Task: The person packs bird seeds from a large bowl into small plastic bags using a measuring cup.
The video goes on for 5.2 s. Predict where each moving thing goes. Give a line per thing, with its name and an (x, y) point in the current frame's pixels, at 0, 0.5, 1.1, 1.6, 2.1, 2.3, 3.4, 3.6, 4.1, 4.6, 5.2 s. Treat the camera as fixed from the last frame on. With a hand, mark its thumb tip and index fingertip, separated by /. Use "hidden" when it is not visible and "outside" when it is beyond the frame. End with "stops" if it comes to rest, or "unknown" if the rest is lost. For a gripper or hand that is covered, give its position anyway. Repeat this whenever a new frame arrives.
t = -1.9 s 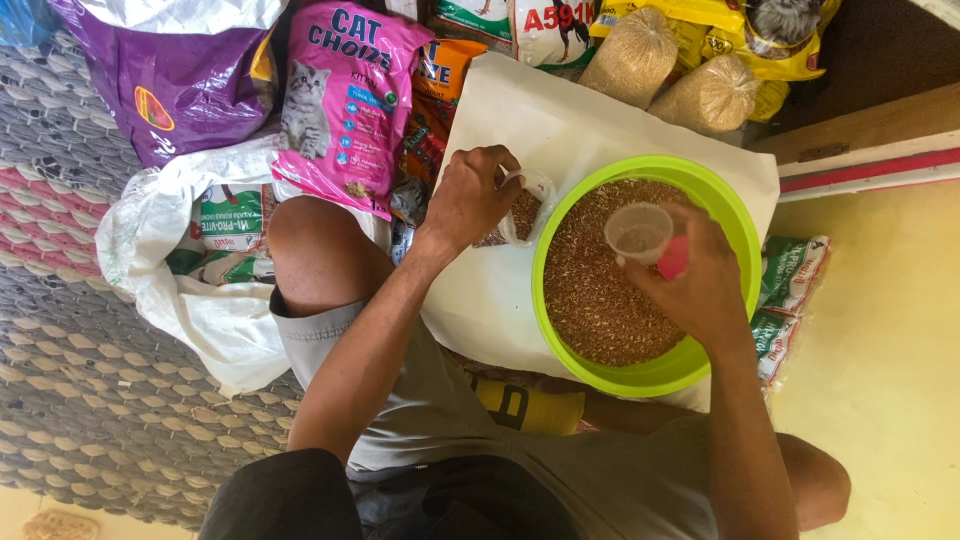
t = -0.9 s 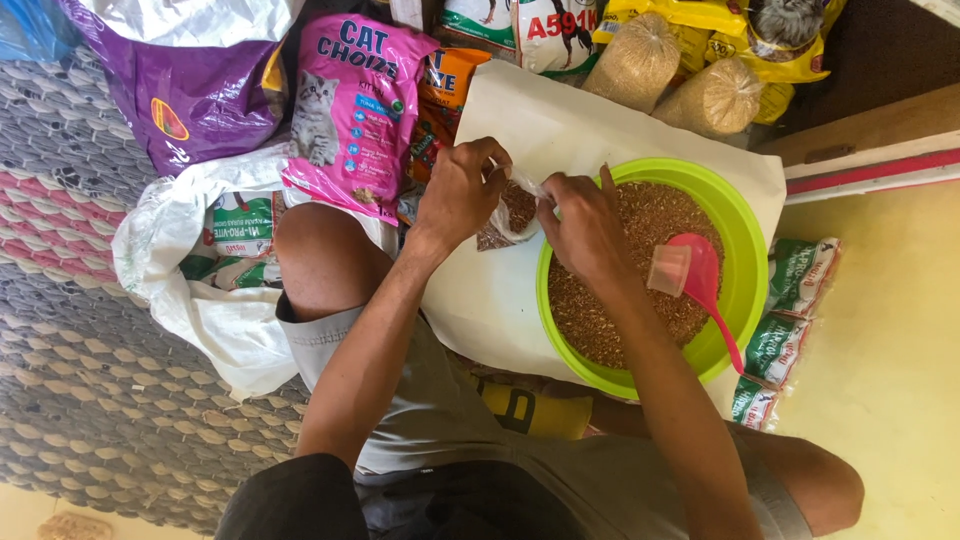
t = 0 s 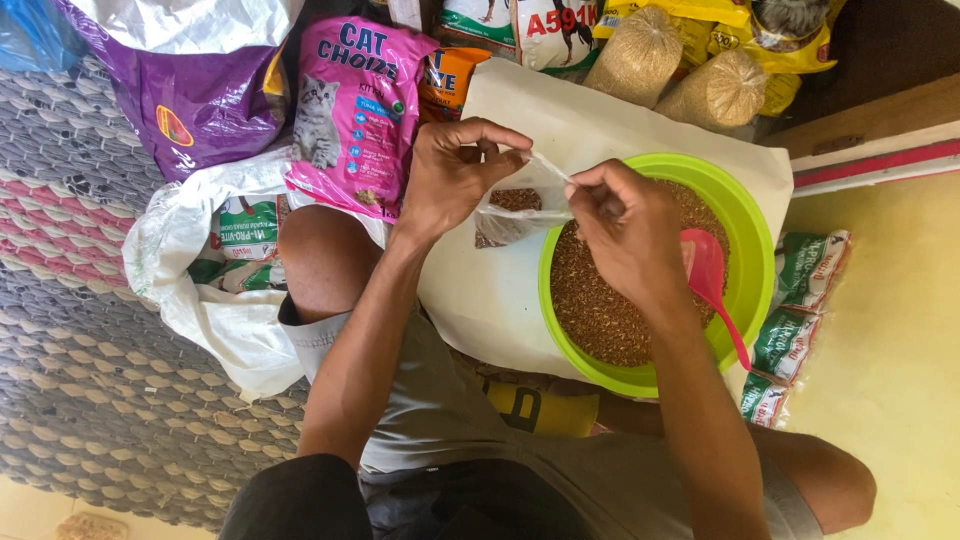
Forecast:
small clear plastic bag of brown seeds: (513, 212) (515, 212) (515, 199) (550, 235) (585, 259) (584, 265) (690, 269) (672, 275) (664, 274) (661, 269) (627, 282)
left hand: (525, 158)/(533, 140) (493, 172)/(515, 156) (505, 205)/(490, 76) (562, 247)/(561, 248) (579, 233)/(599, 239) (594, 241)/(613, 252) (715, 181)/(705, 244) (723, 202)/(710, 253) (731, 208)/(717, 258) (687, 195)/(681, 250) (674, 224)/(639, 223)
right hand: (573, 196)/(571, 189) (617, 196)/(598, 175) (517, 197)/(516, 167) (561, 164)/(561, 133) (665, 146)/(620, 171) (686, 144)/(632, 177) (634, 284)/(710, 229) (630, 281)/(723, 257) (710, 280)/(657, 256) (639, 303)/(702, 261) (614, 354)/(645, 300)

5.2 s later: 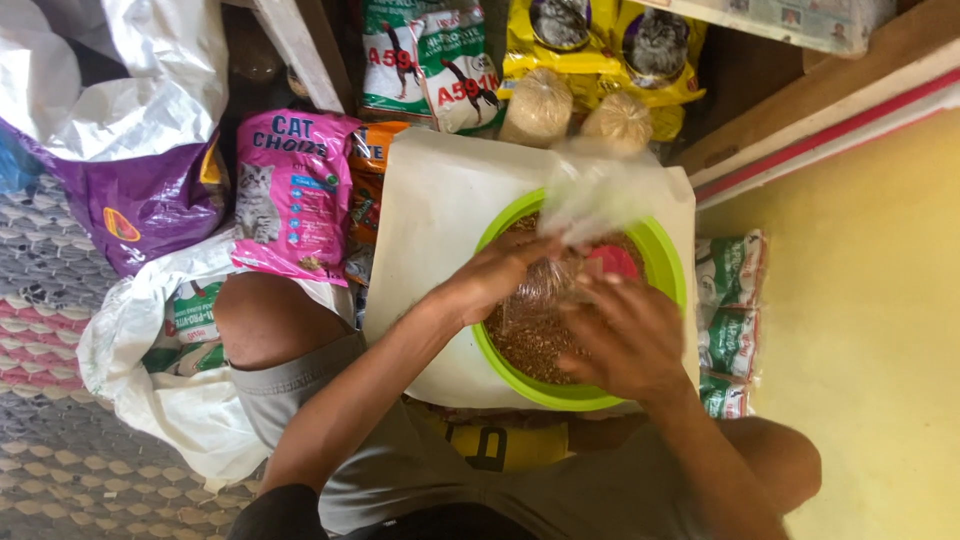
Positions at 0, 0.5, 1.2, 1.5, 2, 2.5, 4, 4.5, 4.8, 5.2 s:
small clear plastic bag of brown seeds: (543, 288) (527, 327) (528, 296) (521, 286) (509, 274) (503, 261) (445, 244) stops
left hand: (562, 229)/(548, 237) (557, 299)/(569, 317) (550, 268)/(563, 283) (536, 252)/(555, 259) (510, 237)/(526, 258) (510, 237)/(509, 259) (450, 228)/(445, 218) (452, 230)/(451, 226) (454, 229)/(452, 226) (442, 227)/(446, 233)
right hand: (547, 356)/(564, 302) (568, 307)/(596, 301) (637, 231)/(628, 271) (629, 242)/(594, 234) (547, 275)/(527, 221) (534, 258)/(525, 224) (463, 224)/(477, 230) (454, 226)/(459, 223) (453, 224)/(460, 222) (455, 234)/(457, 230)

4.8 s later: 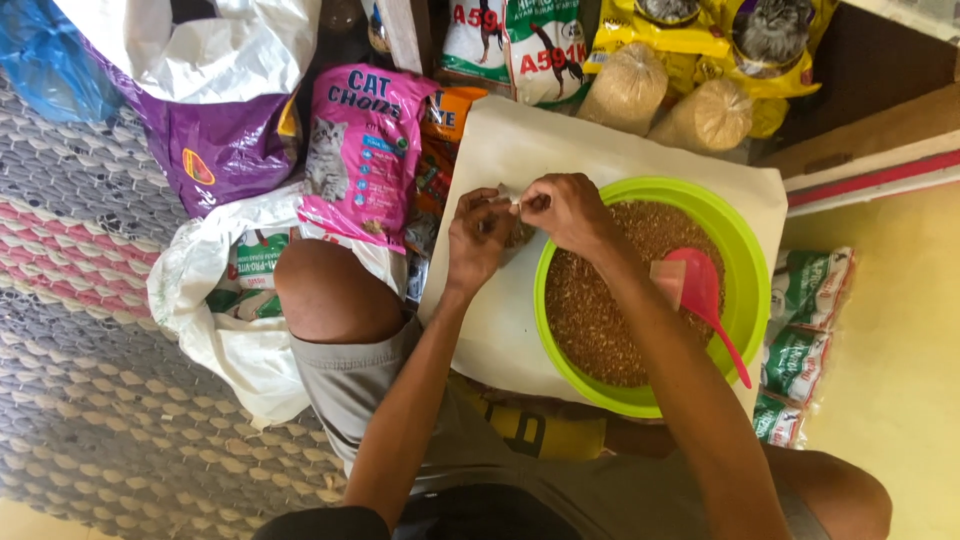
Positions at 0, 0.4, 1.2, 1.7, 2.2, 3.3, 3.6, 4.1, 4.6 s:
small clear plastic bag of brown seeds: (513, 229) (506, 232) (508, 232) (509, 227) (513, 223) (526, 256) (640, 348) (711, 497) outside
left hand: (516, 212)/(515, 208) (504, 209)/(506, 215) (523, 221)/(515, 204) (519, 214)/(515, 208) (520, 213)/(518, 205) (516, 235)/(512, 226) (651, 392)/(637, 376) outside/(780, 478) outside/(717, 517)
right hand: (516, 207)/(523, 205) (517, 218)/(519, 214) (514, 208)/(523, 211) (522, 204)/(527, 205) (524, 200)/(527, 202) (545, 339)/(599, 225) (596, 391)/(679, 344) (655, 506)/(707, 454) outside/(714, 505)

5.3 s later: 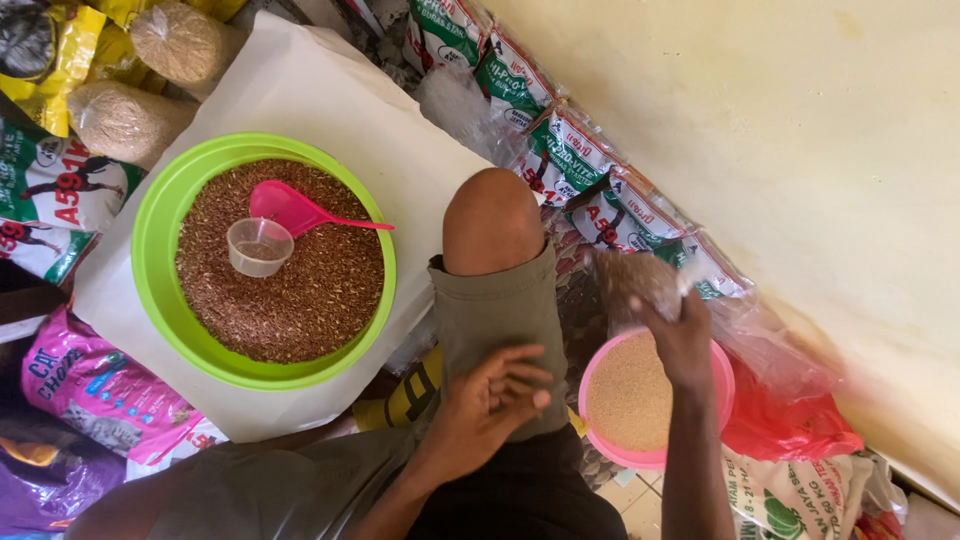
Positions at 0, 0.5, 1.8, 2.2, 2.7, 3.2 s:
clear plastic measuring cup: (259, 247) (259, 247) (282, 270) (208, 296) (175, 304) (185, 303)
pink plastic scoop: (291, 210) (291, 210) (277, 255) (302, 243) (248, 327) (218, 294)
left hand: (540, 406)/(539, 353) (563, 466)/(577, 421) (325, 275)/(286, 232) (274, 305)/(219, 259) (236, 305)/(190, 269) (243, 302)/(199, 271)
right hand: (634, 304)/(650, 278) (589, 285)/(601, 265) (358, 260)/(361, 231) (374, 244)/(382, 237) (365, 307)/(338, 298) (324, 263)/(294, 250)

